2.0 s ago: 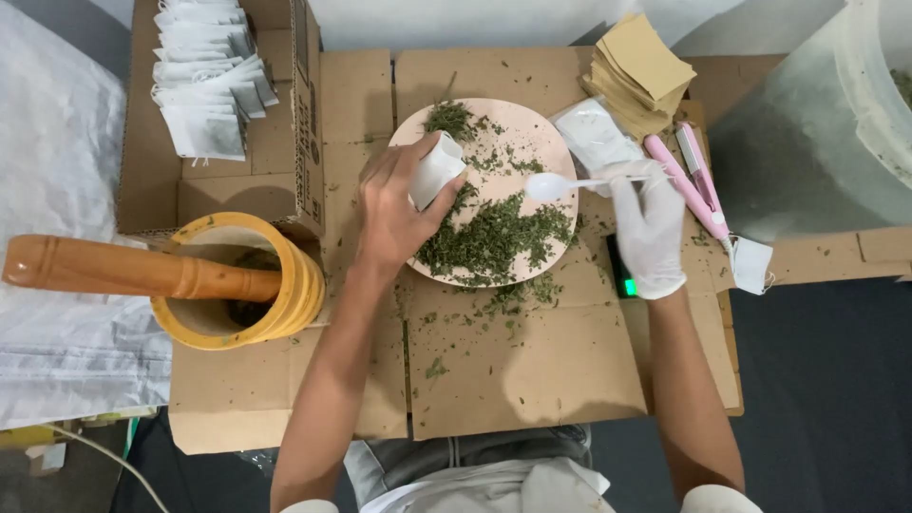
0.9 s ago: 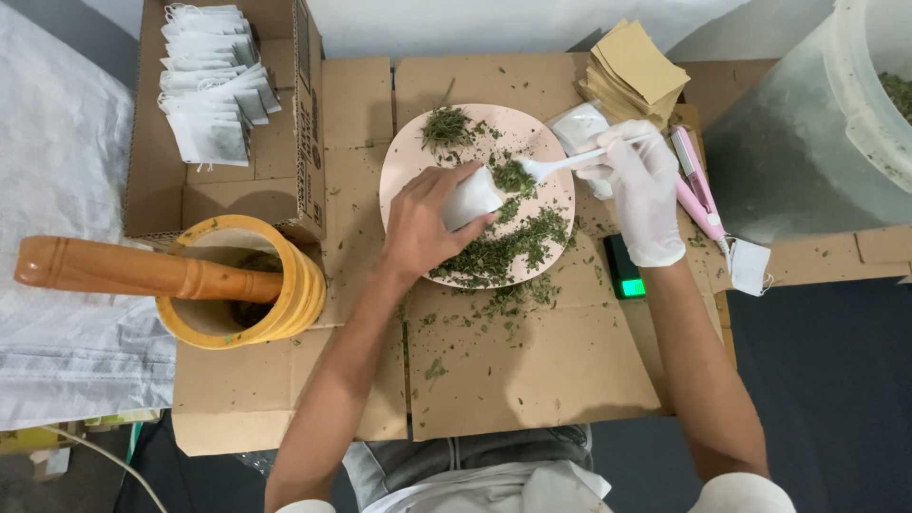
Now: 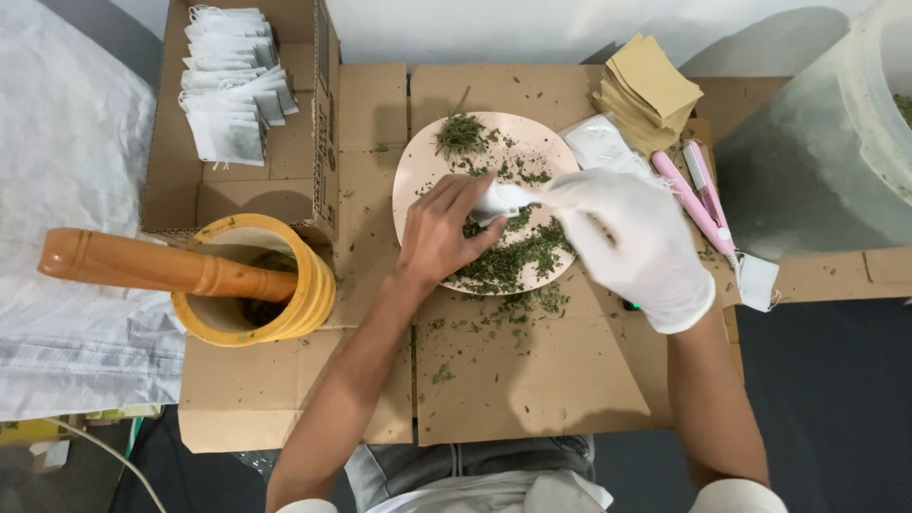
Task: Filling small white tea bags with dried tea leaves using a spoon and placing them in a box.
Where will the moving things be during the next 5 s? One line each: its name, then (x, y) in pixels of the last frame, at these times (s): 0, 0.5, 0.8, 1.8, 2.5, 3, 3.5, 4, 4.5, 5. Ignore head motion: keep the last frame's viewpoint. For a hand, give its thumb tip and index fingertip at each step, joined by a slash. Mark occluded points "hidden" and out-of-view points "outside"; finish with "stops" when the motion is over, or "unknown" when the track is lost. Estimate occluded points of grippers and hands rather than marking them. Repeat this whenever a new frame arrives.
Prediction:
small white tea bag: (493, 202) (457, 175) (454, 171) (475, 189) (497, 215) (491, 213) (453, 177) (451, 177) (456, 181) (456, 184)
white plastic spoon: (536, 197) (501, 231) (552, 197) (568, 193) (560, 187) (541, 199) (512, 220) (561, 184) (537, 211) (525, 223)
left hand: (503, 221)/(495, 179) (471, 192)/(448, 142) (469, 190)/(445, 140) (490, 210)/(471, 156) (509, 236)/(503, 190) (505, 226)/(498, 183) (462, 190)/(444, 140) (464, 191)/(444, 142) (468, 198)/(452, 146) (467, 198)/(452, 150)
right hand: (557, 199)/(548, 202) (526, 219)/(511, 222) (583, 188)/(568, 194) (610, 172)/(601, 174) (591, 165)/(567, 171) (555, 206)/(543, 205) (538, 217)/(525, 209) (584, 185)/(576, 181) (557, 195)/(545, 193) (545, 203)/(533, 205)

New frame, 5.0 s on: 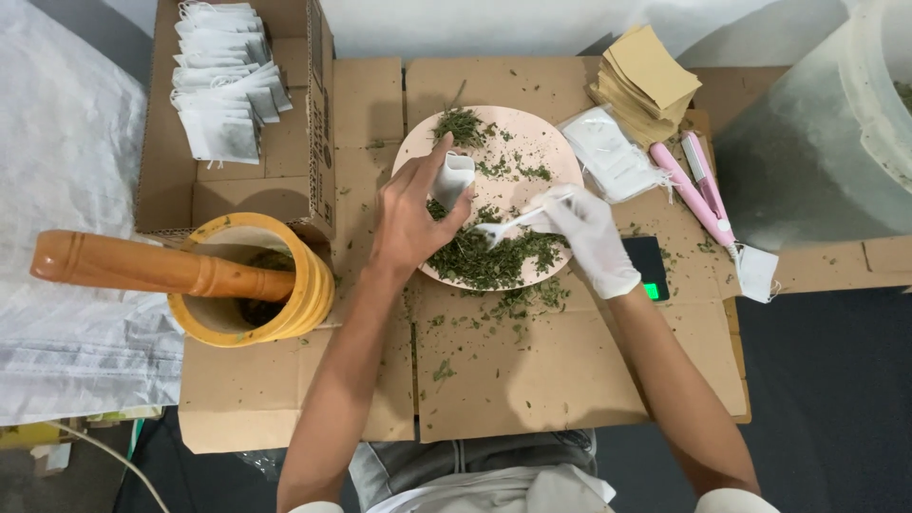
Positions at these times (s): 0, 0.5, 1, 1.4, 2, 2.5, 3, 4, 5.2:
small white tea bag: (453, 180) (462, 184) (460, 184) (467, 189) (489, 206) (490, 212) (477, 186) (489, 200) (495, 207)
white plastic spoon: (523, 218) (562, 198) (523, 216) (567, 190) (550, 172) (524, 186) (526, 196) (527, 227) (527, 227)
left hand: (465, 194)/(449, 145) (474, 200)/(458, 147) (472, 198)/(457, 146) (482, 207)/(467, 154) (498, 219)/(493, 175) (491, 207)/(488, 172) (456, 173)/(465, 173) (483, 190)/(488, 191) (490, 196)/(490, 212)
right hand: (543, 197)/(531, 200) (598, 178)/(589, 181) (539, 196)/(533, 201) (599, 165)/(595, 168) (574, 141)/(557, 157) (545, 170)/(525, 180) (548, 186)/(547, 179) (509, 187)/(513, 181) (517, 190)/(519, 188)

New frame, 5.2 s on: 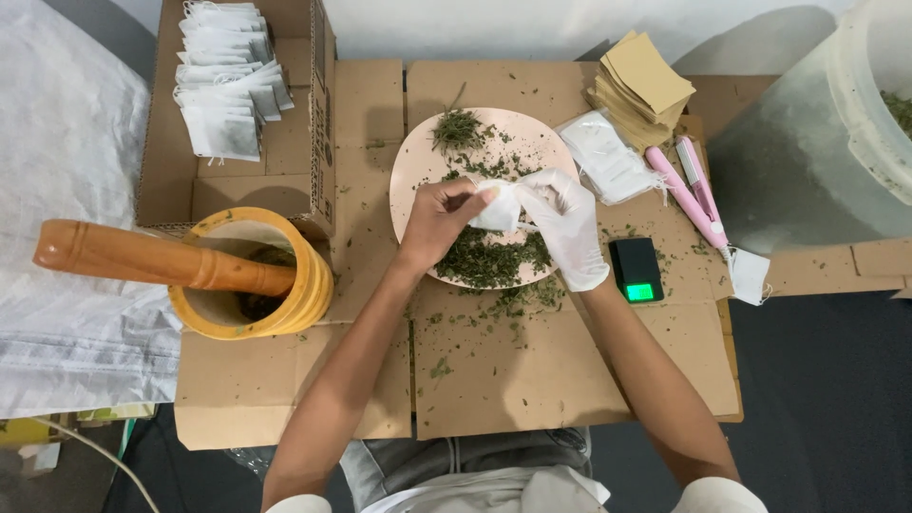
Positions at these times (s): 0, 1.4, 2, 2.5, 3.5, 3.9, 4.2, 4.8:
small white tea bag: (494, 205) (503, 198) (498, 205) (495, 214) (510, 192) (510, 195) (509, 195) (498, 205)
left hand: (489, 194)/(489, 210) (503, 219)/(509, 206) (503, 203)/(509, 198) (507, 213)/(517, 205) (499, 213)/(499, 205) (503, 214)/(502, 207) (498, 210)/(500, 210) (495, 199)/(487, 213)

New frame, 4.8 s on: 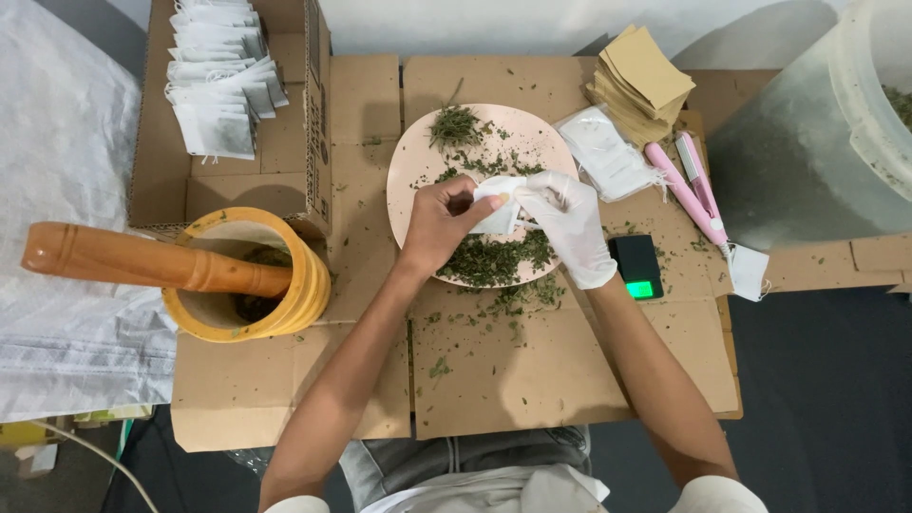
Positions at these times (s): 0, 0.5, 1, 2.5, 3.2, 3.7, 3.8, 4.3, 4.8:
small white tea bag: (497, 204) (502, 198) (625, 215) (653, 247) (611, 212) (494, 196) (492, 191) (477, 191) (465, 191)
white plastic spoon: (524, 222) (524, 222) (524, 222) (524, 222) (524, 222) (524, 222) (524, 222) (507, 220) (522, 184)
left hand: (494, 198)/(486, 211) (494, 188)/(488, 221) (474, 173)/(486, 182) (466, 165)/(481, 177) (499, 196)/(506, 187) (498, 179)/(498, 207) (476, 178)/(496, 179) (472, 186)/(474, 188) (470, 180)/(478, 180)
right hand: (519, 193)/(522, 188) (525, 182)/(523, 181) (662, 213)/(659, 213) (725, 256)/(716, 258) (635, 207)/(632, 208) (506, 182)/(513, 177) (509, 183)/(516, 161) (521, 222)/(534, 210) (540, 192)/(545, 193)

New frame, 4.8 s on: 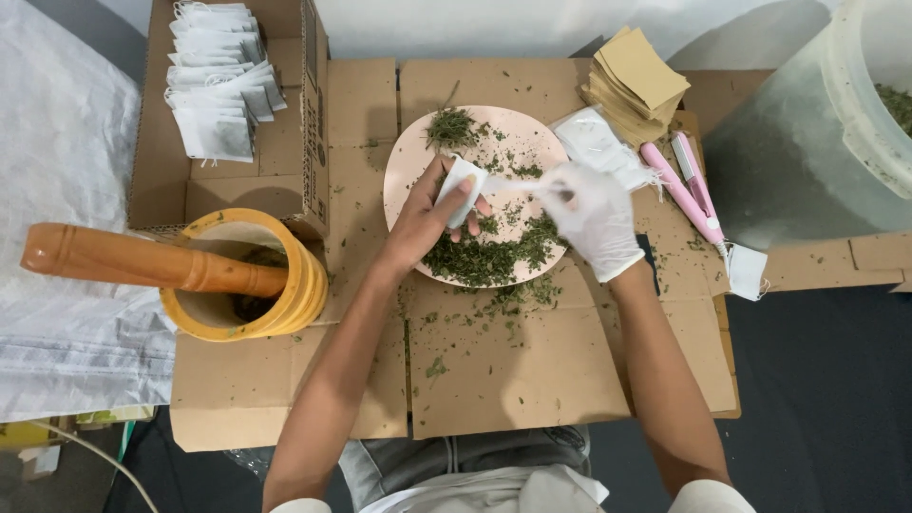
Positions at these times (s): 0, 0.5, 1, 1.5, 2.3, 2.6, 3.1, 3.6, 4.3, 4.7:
small white tea bag: (460, 192) (467, 199) (473, 211) (474, 214) (470, 178) (468, 182) (467, 182) (467, 180) stops
white plastic spoon: (517, 185) (550, 172) (555, 184) (555, 187) (520, 184) (513, 187) (512, 185) (517, 184) (523, 176) (524, 176)
left hand: (465, 182)/(473, 181) (473, 194)/(475, 193) (482, 210)/(485, 211) (484, 211)/(483, 212) (444, 169)/(465, 170) (439, 166)/(465, 171) (434, 166)/(461, 178) (432, 165)/(460, 181) (443, 169)/(463, 175) (442, 166)/(461, 169)
right hand: (536, 193)/(540, 194) (572, 174)/(579, 174) (579, 183)/(582, 179) (577, 191)/(582, 182) (537, 194)/(531, 189) (525, 198)/(518, 187) (529, 198)/(523, 186) (541, 194)/(534, 183) (544, 186)/(542, 183) (544, 186)/(544, 183)

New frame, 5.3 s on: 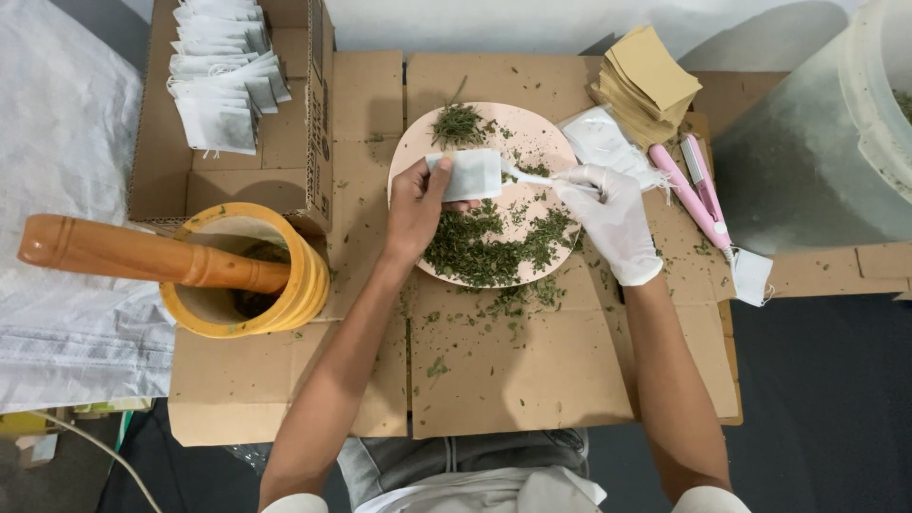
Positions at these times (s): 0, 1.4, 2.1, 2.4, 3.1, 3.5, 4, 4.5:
small white tea bag: (466, 174) (494, 179) (516, 194) (514, 197) (512, 206) (508, 201) (505, 208) (577, 189)
white plastic spoon: (529, 178) hidden (538, 222) stops
left hand: (441, 160)/(461, 164) (501, 202)/(494, 176) (501, 197)/(513, 185) (508, 198)/(515, 178) (520, 228)/(519, 210) (520, 232)/(527, 210) (514, 206)/(524, 199) (483, 186)/(502, 164)
right hand: (551, 189)/(550, 182) (522, 196)/(531, 186) (531, 196)/(531, 183) (538, 187)/(538, 182) (534, 191)/(537, 187) (532, 191)/(538, 188) (525, 191)/(531, 187) (603, 188)/(610, 175)

